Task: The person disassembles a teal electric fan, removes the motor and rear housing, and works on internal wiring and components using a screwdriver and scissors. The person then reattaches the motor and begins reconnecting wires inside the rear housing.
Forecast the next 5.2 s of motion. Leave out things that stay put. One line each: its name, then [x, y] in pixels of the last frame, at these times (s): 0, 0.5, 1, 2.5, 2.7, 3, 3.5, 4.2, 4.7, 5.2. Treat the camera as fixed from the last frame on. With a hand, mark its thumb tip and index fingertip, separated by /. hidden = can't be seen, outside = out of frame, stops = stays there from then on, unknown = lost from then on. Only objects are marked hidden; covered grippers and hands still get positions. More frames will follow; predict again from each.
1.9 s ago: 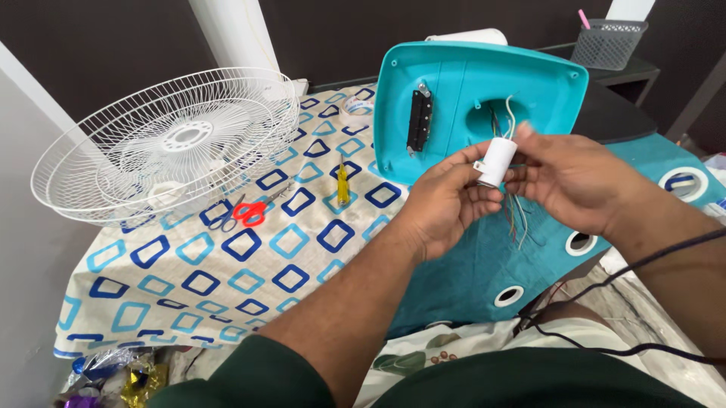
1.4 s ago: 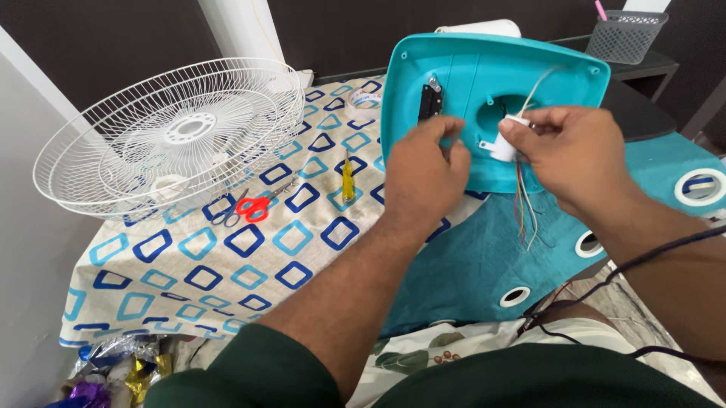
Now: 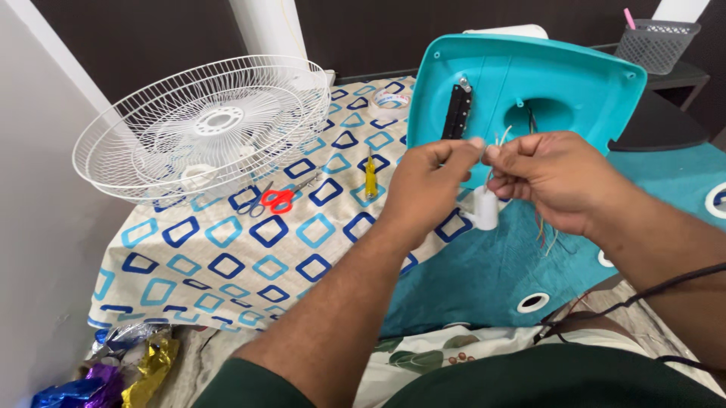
white cylindrical capacitor: [485, 209] [478, 208] [473, 200] hidden hidden hidden hidden hidden [457, 213] hidden
left hand: [484, 150]/[487, 156] [481, 141]/[484, 143] [477, 139]/[478, 142] [485, 147]/[489, 160] [491, 148]/[496, 158] [495, 146]/[500, 157] [495, 145]/[492, 163] [493, 147]/[489, 154] [486, 150]/[481, 169] [497, 146]/[497, 157]
right hand: [499, 151]/[494, 165] [486, 156]/[482, 162] [485, 149]/[482, 157] [512, 141]/[496, 134] [503, 154]/[498, 142] [501, 146]/[507, 138] [508, 146]/[507, 125] [509, 142]/[507, 153] [501, 160]/[500, 144] [515, 121]/[512, 148]

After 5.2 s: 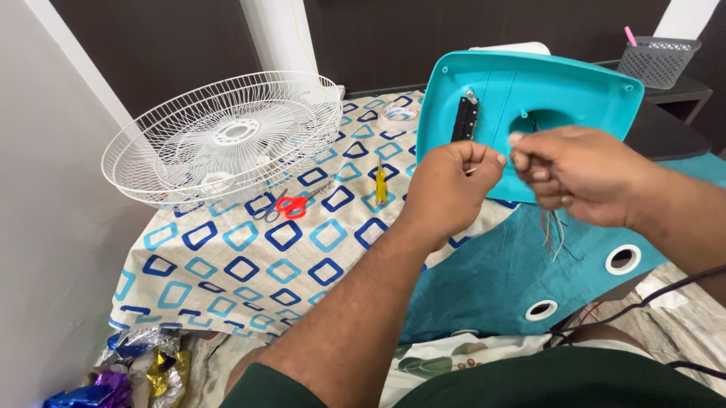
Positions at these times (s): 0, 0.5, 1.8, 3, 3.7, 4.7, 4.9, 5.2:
white cylindrical capacitor: hidden hidden hidden hidden [523, 182] [529, 143] stops
left hand: [501, 162]/[501, 172] [499, 165]/[496, 168] [507, 166]/[503, 175] [492, 161]/[491, 167] [489, 125]/[495, 141] [524, 142]/[511, 136] [523, 139]/[509, 137] [526, 145]/[509, 137]
right hand: [518, 138]/[516, 164] [511, 170]/[512, 176] [518, 158]/[521, 169] [516, 164]/[510, 182] [528, 172]/[505, 187] [549, 140]/[536, 150] [550, 140]/[534, 149] [550, 149]/[549, 164]

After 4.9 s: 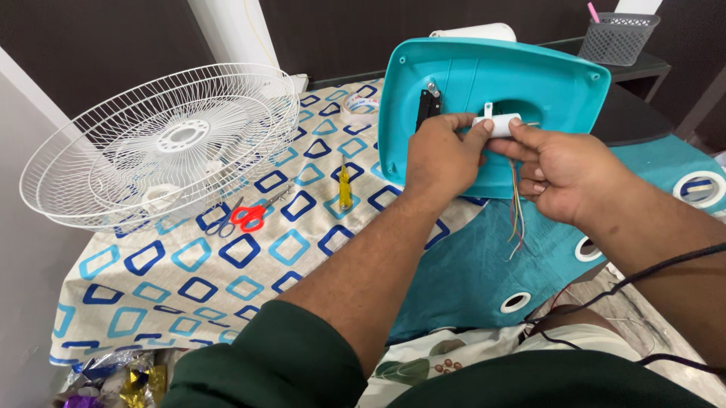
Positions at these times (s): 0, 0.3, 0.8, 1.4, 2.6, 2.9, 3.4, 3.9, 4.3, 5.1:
white cylindrical capacitor: [497, 126] [497, 131] [496, 127] [495, 130] [502, 125] [488, 112] [500, 137] [492, 122] [489, 125] [480, 122]
left hand: [489, 122]/[476, 120] [493, 129]/[476, 121] [491, 123]/[476, 119] [492, 130]/[481, 117] [506, 136]/[488, 108] [488, 114]/[479, 90] [490, 122]/[478, 105] [452, 103]/[452, 115] [470, 146]/[468, 129] [460, 128]/[463, 124]
right hand: [517, 122]/[501, 132] [518, 132]/[517, 148] [526, 149]/[509, 145] [529, 115]/[521, 145] [524, 130]/[502, 143] [516, 134]/[501, 155] [518, 135]/[507, 145] [509, 126]/[502, 130] [506, 125]/[494, 133] [495, 127]/[491, 124]

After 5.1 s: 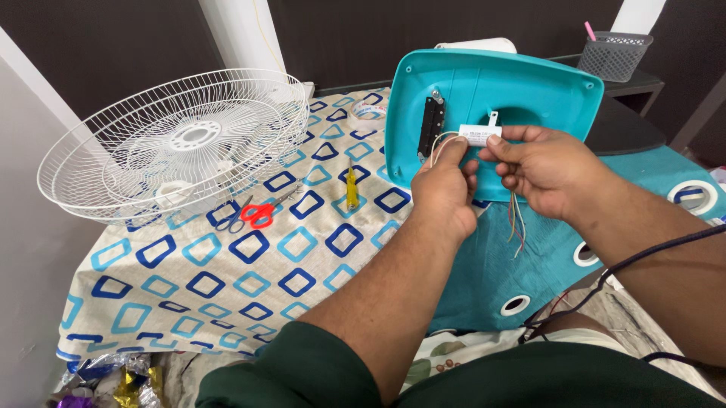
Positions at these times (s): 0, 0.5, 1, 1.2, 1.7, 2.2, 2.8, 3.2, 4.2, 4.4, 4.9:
white cylindrical capacitor: [480, 135] [491, 135] [502, 141] [501, 142] [500, 141] [498, 138] [495, 136] stops
left hand: [461, 141]/[464, 137] [490, 147]/[483, 120] [500, 160]/[504, 125] [495, 158]/[503, 117] [493, 148]/[483, 124] [492, 144]/[485, 121] [491, 142]/[485, 112] [492, 143]/[487, 113] [493, 142]/[488, 115] [494, 142]/[488, 113] [490, 145]/[475, 112]
right hand: [494, 140]/[490, 137] [514, 135]/[502, 151] [525, 108]/[519, 143] [506, 134]/[498, 152] [509, 150]/[499, 137] [516, 149]/[540, 125] [529, 116]/[514, 130] [513, 108]/[507, 121] [498, 125]/[497, 120] [497, 123]/[496, 119] [490, 126]/[489, 117]

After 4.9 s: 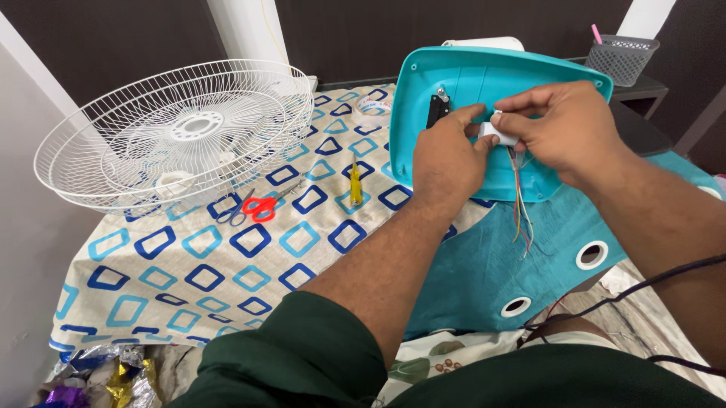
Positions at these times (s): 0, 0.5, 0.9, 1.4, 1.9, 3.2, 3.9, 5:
yellow-handled screwdriver: [355, 184] [355, 184] [355, 184] [355, 184] hidden [448, 180] [516, 166] [507, 167]
left hand: [496, 140]/[482, 106] [496, 140]/[481, 107] [496, 138]/[479, 110] [493, 145]/[476, 116] [381, 172]/[363, 150] [441, 190]/[441, 186] [485, 133]/[475, 83] [494, 144]/[495, 97]
right hand: [496, 121]/[496, 112] [499, 117]/[498, 111] [500, 128]/[500, 110] [501, 118]/[501, 109] [494, 121]/[498, 107] [488, 142]/[477, 166] [509, 139]/[499, 158] [503, 142]/[487, 153]

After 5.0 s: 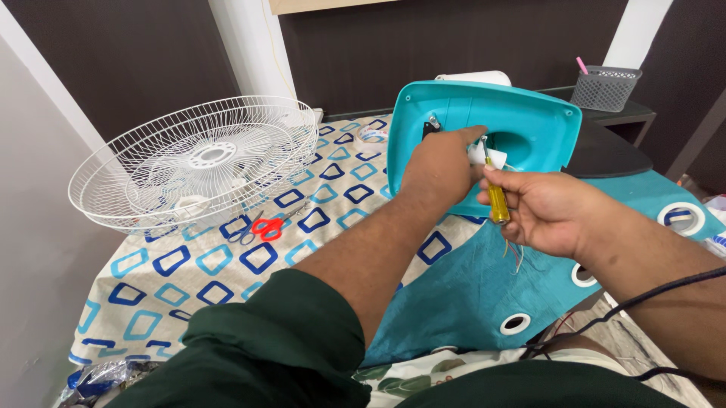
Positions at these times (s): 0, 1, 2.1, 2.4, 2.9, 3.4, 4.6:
yellow-handled screwdriver: [495, 190] [495, 171] [503, 177] [500, 170] [502, 177] [501, 179] [485, 186]
left hand: [483, 170]/[483, 128] [476, 167]/[487, 128] [488, 168]/[482, 128] [486, 167]/[484, 128] [486, 166]/[484, 129] [483, 166]/[483, 127] [471, 159]/[483, 126]
right hand: [492, 168]/[478, 178] [499, 146]/[478, 162] [502, 154]/[492, 169] [501, 151]/[484, 164] [495, 149]/[481, 161] [491, 152]/[481, 166] [485, 163]/[470, 176]

